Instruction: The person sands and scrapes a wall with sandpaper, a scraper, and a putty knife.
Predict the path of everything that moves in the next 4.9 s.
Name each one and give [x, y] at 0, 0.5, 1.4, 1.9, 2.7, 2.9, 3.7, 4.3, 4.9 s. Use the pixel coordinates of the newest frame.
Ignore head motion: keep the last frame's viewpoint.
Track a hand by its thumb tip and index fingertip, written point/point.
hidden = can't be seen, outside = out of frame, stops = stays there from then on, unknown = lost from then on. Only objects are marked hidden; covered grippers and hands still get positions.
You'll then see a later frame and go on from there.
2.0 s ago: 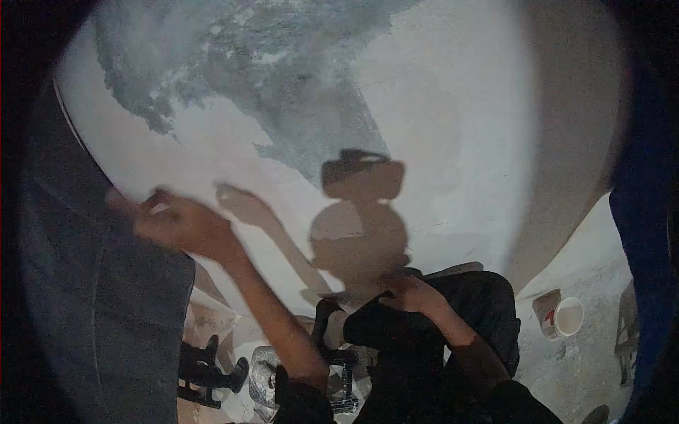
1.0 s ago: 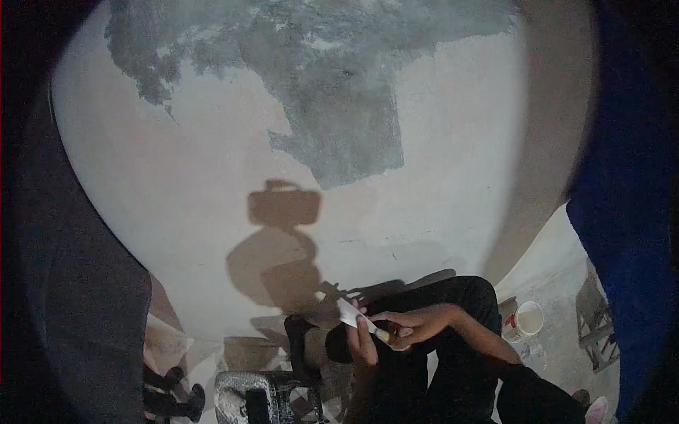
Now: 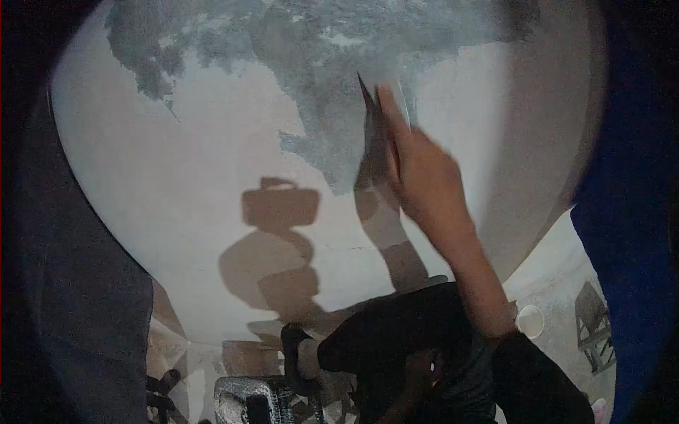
metal putty knife with wooden handle: [395, 119] [444, 152] [435, 258] [385, 191] [424, 258] [435, 251] [406, 224] [372, 286] [389, 292]
right hand: [392, 143]/[386, 91] [436, 178]/[452, 137] [440, 294]/[435, 252] [388, 221]/[388, 175] [435, 283]/[431, 251] [448, 271]/[445, 249] [410, 239]/[407, 238] [382, 295]/[383, 290] [397, 299]/[397, 286]

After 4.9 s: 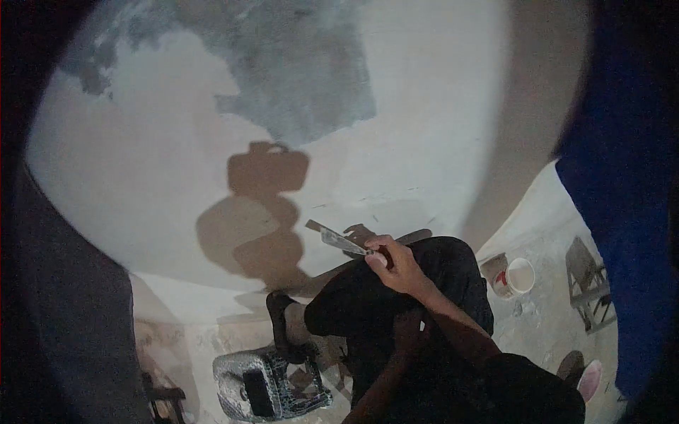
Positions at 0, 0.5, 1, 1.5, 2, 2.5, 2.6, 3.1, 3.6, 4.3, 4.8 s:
metal putty knife with wooden handle: [359, 250] [441, 192] [465, 182] [414, 197] [399, 199] [388, 205] [378, 208] [267, 166] [329, 72] [357, 99] [349, 96]
left hand: [429, 319]/[423, 316] [427, 315]/[422, 314] [427, 316]/[422, 314] [426, 318]/[422, 314] [405, 284]/[399, 278] [396, 247]/[391, 239] [380, 247]/[375, 243] [186, 113]/[218, 96] [277, 1]/[294, 14] [277, 57]/[318, 62] [304, 53]/[335, 86]
right hand: [369, 258]/[367, 243] [449, 201]/[438, 197] [459, 196]/[464, 187] [414, 221]/[420, 200] [401, 226]/[401, 204] [397, 234]/[394, 207] [398, 233]/[399, 206] [412, 219]/[410, 202] [407, 223]/[399, 208] [391, 243]/[386, 226] [387, 249]/[382, 234]

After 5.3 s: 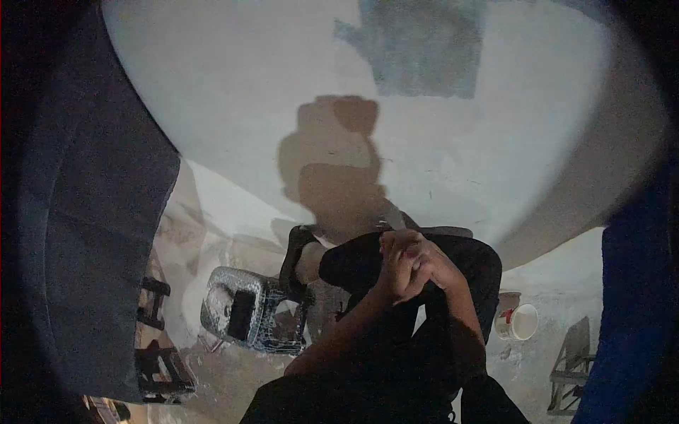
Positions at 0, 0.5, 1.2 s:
metal putty knife with wooden handle: [408, 252] [474, 185] [454, 137]
left hand: [430, 267]/[421, 245] [251, 302]/[229, 295] [254, 321]/[230, 302]
right hand: [419, 237]/[401, 236] [464, 211]/[483, 180] [450, 151]/[472, 120]

